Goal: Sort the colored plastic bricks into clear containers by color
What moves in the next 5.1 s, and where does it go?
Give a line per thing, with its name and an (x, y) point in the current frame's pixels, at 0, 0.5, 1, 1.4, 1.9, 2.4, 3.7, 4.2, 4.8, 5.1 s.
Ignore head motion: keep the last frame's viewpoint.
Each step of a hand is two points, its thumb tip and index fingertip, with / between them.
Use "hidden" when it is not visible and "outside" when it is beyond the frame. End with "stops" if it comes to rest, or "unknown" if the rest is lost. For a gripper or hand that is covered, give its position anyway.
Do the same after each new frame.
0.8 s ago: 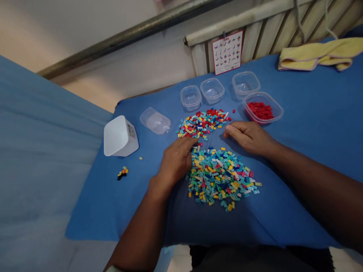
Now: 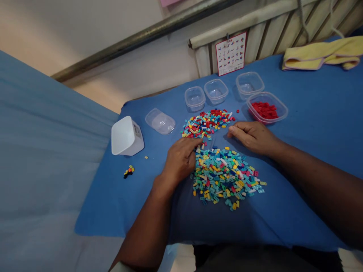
small red plastic brick: hidden hidden hidden hidden hidden hidden (208, 141) (206, 141) (248, 101) (260, 101)
left hand: (192, 150)/(204, 144) (182, 147)/(193, 141) (189, 147)/(191, 139) (193, 146)/(195, 138) (199, 144)/(200, 141) (200, 144)/(203, 141) (208, 144)/(210, 145) (202, 145)/(205, 147) (243, 108)/(248, 107) (258, 102)/(263, 100)

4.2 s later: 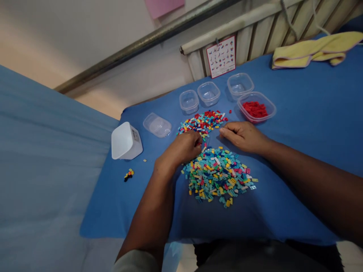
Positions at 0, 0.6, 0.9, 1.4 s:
small red plastic brick: (201, 142) (237, 102) (250, 101) hidden
left hand: (197, 146)/(200, 148) (233, 109)/(238, 108) (248, 102)/(253, 100) (241, 110)/(247, 112)

